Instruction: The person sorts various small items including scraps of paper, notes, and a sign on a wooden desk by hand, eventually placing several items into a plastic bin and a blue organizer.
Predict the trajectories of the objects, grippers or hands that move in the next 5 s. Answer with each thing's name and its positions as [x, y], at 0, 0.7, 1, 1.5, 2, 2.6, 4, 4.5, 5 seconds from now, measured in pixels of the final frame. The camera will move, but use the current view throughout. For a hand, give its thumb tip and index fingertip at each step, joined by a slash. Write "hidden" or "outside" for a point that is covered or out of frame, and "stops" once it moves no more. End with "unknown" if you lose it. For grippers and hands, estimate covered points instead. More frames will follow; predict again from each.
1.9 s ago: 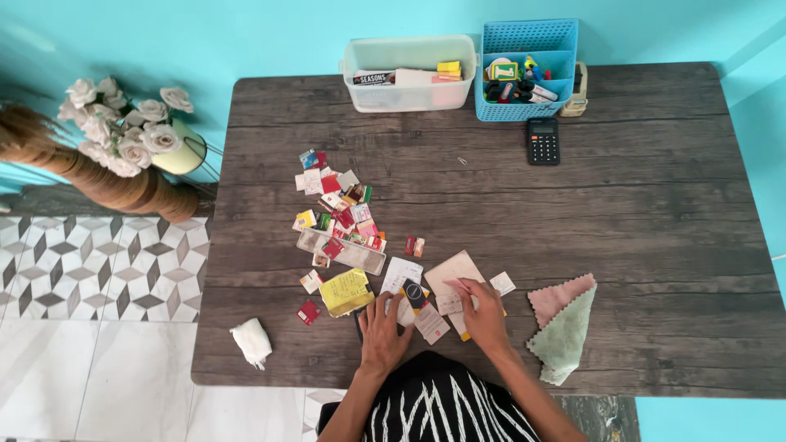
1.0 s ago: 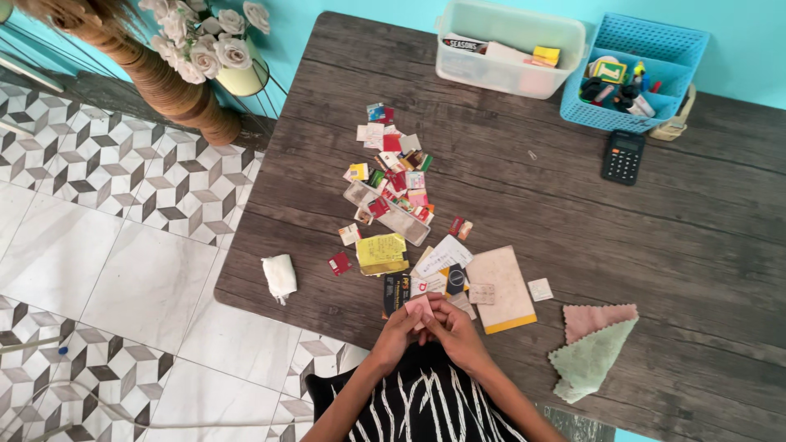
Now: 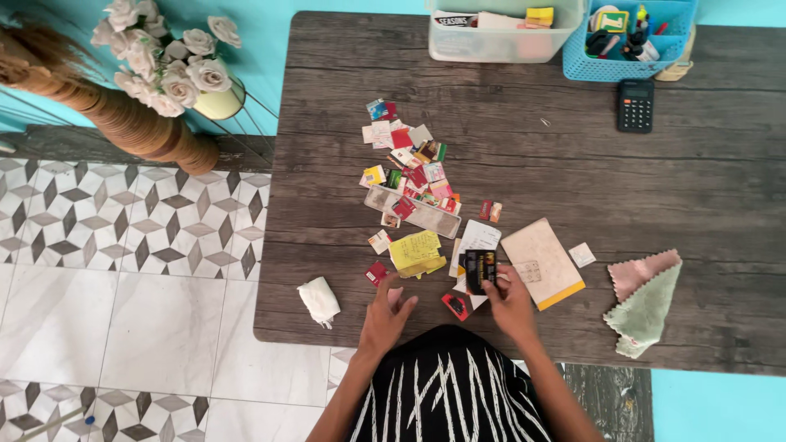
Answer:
small pink note: [394, 298] [401, 272] [416, 271] [462, 267] [527, 208] [469, 134] [531, 110] [489, 159] [456, 204]
bundle of yellow and green receipts: [414, 250] [436, 264] [461, 262] [503, 256] [572, 210] [535, 7] outside stops
black business card: [480, 270] [496, 271] [503, 272] [516, 273] stops
card with round black logo: [491, 265] [481, 268] hidden hidden hidden [487, 247] stops
red and beige paper scrap: hidden hidden hidden hidden hidden [521, 75] [521, 75] [512, 72] [509, 118]
left hand: [414, 299]/[397, 275] [419, 262]/[422, 257] [437, 263]/[441, 260] [490, 265]/[488, 269] [555, 210]/[548, 218] [491, 125]/[487, 132] [540, 105]/[542, 109] [488, 148]/[497, 152] [458, 198]/[465, 195]
right hand: [485, 284]/[491, 270] [471, 279]/[482, 249] [475, 256]/[475, 249] [517, 262]/[527, 236] [600, 209]/[600, 196] [562, 3]/outside [667, 23]/[657, 8] [524, 74]/[529, 56] [513, 133]/[511, 116]

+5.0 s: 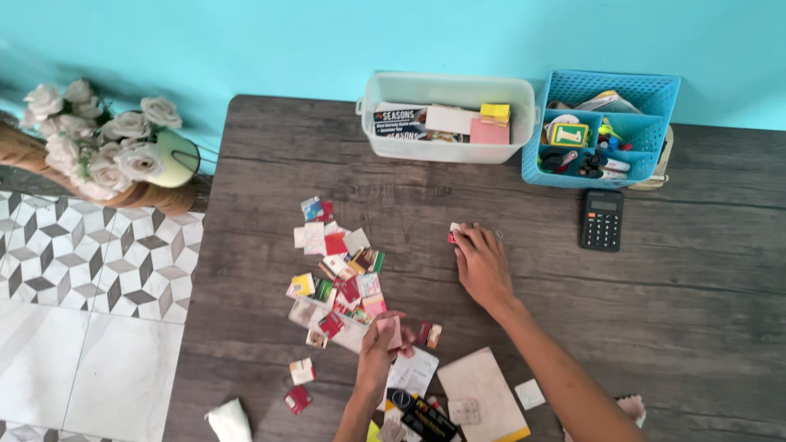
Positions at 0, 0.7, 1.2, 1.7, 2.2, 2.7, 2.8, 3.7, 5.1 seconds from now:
small pink note: [389, 331] [367, 391] [350, 436] [334, 428] [330, 439] outside outside [340, 439] [313, 430]
white printed receipt: [413, 370] [413, 370] [458, 400] outside outside outside outside outside hidden
card with round black logo: [399, 399] [399, 399] [399, 399] [399, 399] [399, 399] [399, 399] [399, 399] [399, 399] [398, 427]
neon yellow sticky notes: [373, 432] [338, 420] [323, 420] stops
red and beige paper scrap: [454, 233] [438, 336] [433, 339] stops
left hand: [391, 326]/[402, 318] [352, 420]/[338, 406] [364, 435]/[361, 421] [351, 435]/[360, 419] outside/[352, 432] outside/[348, 438] outside/[355, 434] [341, 437]/[348, 415] [337, 437]/[340, 407]
right hand: [458, 252]/[457, 232] [422, 406]/[431, 351] [463, 401]/[463, 391] outside outside outside/[388, 428] outside/[374, 435] outside/[378, 429] [389, 422]/[405, 394]

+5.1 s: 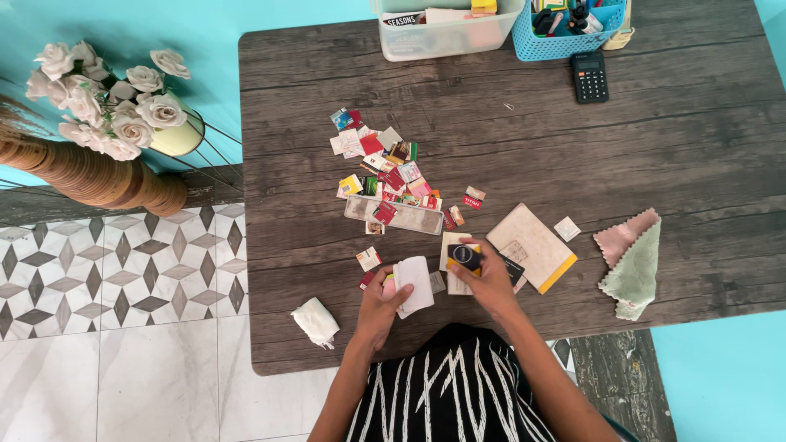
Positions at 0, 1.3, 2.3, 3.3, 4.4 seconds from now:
small pink note: [389, 290] [388, 138] [386, 168] [393, 169] hidden
white printed receipt: hidden [404, 127] [395, 145] [406, 145] [421, 225]
white folded papers: [413, 285] [452, 78] [395, 37] [402, 27] [402, 27]
left hand: [412, 286]/[406, 269] [405, 133]/[399, 127] [401, 163]/[396, 160] [388, 162]/[391, 149] [408, 227]/[411, 214]
right hand: [452, 269]/[458, 248] [468, 81]/[467, 76] [407, 50]/[416, 38] [412, 132]/[414, 124] [425, 238]/[424, 231]

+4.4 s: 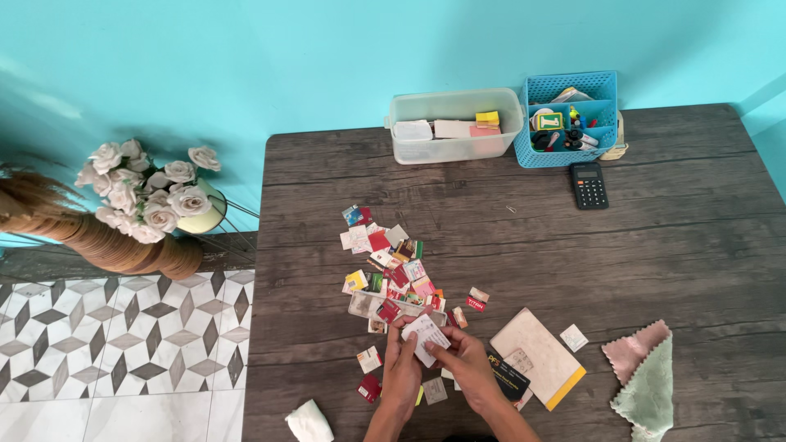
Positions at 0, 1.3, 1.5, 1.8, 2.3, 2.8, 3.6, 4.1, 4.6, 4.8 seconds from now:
white printed receipt: [425, 339] [411, 151] [411, 151] [411, 151] hidden hidden hidden hidden hidden hidden
white KASIR sign: [392, 311] [392, 311] [403, 328] [401, 344] [402, 373] [425, 376] [549, 339] [624, 324] [629, 349] [628, 328]
green and pink cloth: [642, 377] [642, 377] [642, 377] [642, 377] [642, 377] [642, 377] [639, 353] [626, 315] [646, 314] [599, 324]
left hand: [412, 334]/[415, 319] [368, 334]/[358, 311] [372, 341]/[363, 315] [380, 361]/[368, 338] [376, 384]/[368, 374] [394, 397]/[377, 366] [495, 355]/[505, 341] [560, 352]/[570, 338] [564, 362]/[575, 349] [558, 358]/[564, 340]
right hand: [429, 345]/[428, 336] [427, 139]/[428, 128] [418, 222]/[413, 216] [417, 329]/[412, 298] [440, 358]/[429, 351] [456, 373]/[445, 365] [667, 376]/[673, 351] [606, 370]/[595, 325] [632, 356]/[611, 322] [599, 384]/[575, 348]

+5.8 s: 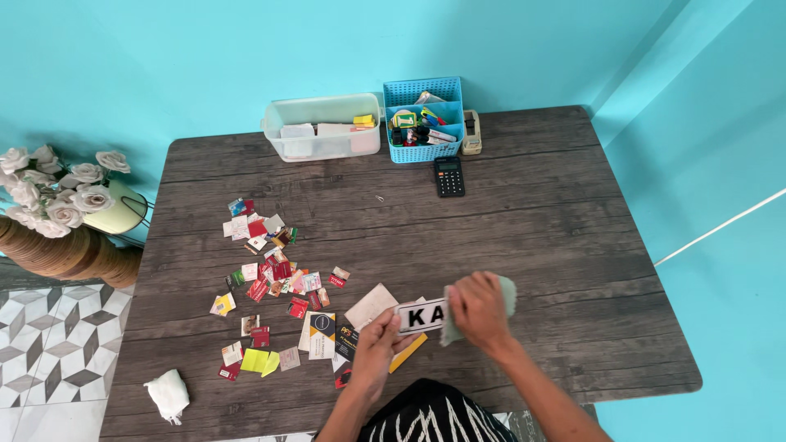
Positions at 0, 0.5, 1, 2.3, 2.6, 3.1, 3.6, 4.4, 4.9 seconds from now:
white KASIR sign: [443, 313] [444, 316] [454, 322] [463, 298] [450, 274] [428, 289] [439, 317] [468, 289] [465, 315]
green and pink cloth: [489, 301] [488, 305] [486, 310] [454, 264] [429, 302] [500, 246] [466, 254] [452, 287] [459, 341]
left hand: [396, 315]/[413, 309] [395, 321]/[413, 313] [405, 330]/[421, 321] [445, 346]/[451, 343] [434, 337]/[440, 331] [403, 322]/[408, 319] [425, 330]/[433, 319] [426, 321]/[429, 317] [426, 332]/[424, 334]
right hand: [448, 287]/[455, 296] [465, 280]/[470, 298] [486, 269]/[488, 299] [482, 252]/[469, 252] [450, 285]/[443, 284] [507, 250]/[500, 242] [447, 296]/[447, 259] [434, 300]/[440, 299] [435, 306]/[441, 316]

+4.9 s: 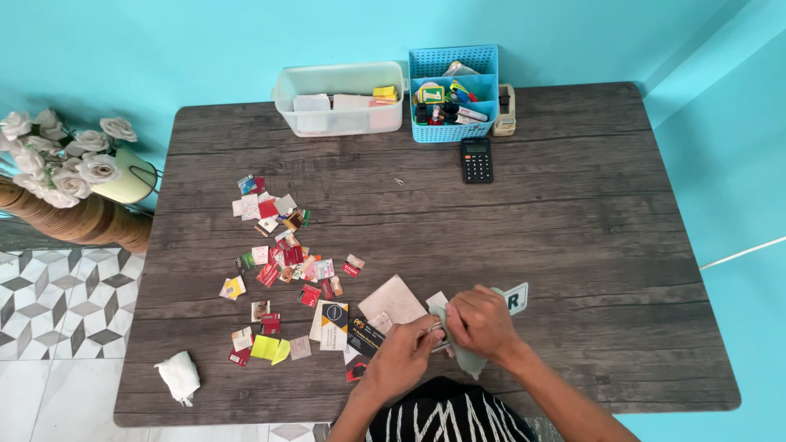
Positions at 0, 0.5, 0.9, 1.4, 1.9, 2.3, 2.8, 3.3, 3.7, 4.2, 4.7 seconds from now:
white KASIR sign: [481, 316] [412, 291] hidden hidden hidden [406, 278] [411, 286] [435, 338] [439, 341] [438, 307] [428, 305]
green and pink cloth: [474, 344] [434, 345] [436, 317] [424, 316] [417, 321] [399, 346] [417, 347] [471, 231] [465, 256] [432, 294] [429, 265]
left hand: [439, 332]/[436, 333] [419, 284]/[382, 252] [405, 297]/[439, 277] [382, 298]/[425, 278] [371, 287]/[425, 269] [362, 266]/[397, 245] [399, 265]/[408, 253] [427, 305]/[437, 291] [437, 303]/[450, 296] [396, 266]/[431, 264] [383, 266]/[427, 258]
right hand: [450, 305]/[456, 316] [433, 336]/[432, 310] [430, 310]/[440, 258] [421, 295]/[438, 252] [413, 305]/[433, 261] [399, 370]/[405, 316] [429, 328]/[433, 294] [475, 259]/[472, 229] [488, 254]/[474, 245] [432, 321]/[415, 295] [430, 302]/[428, 265]

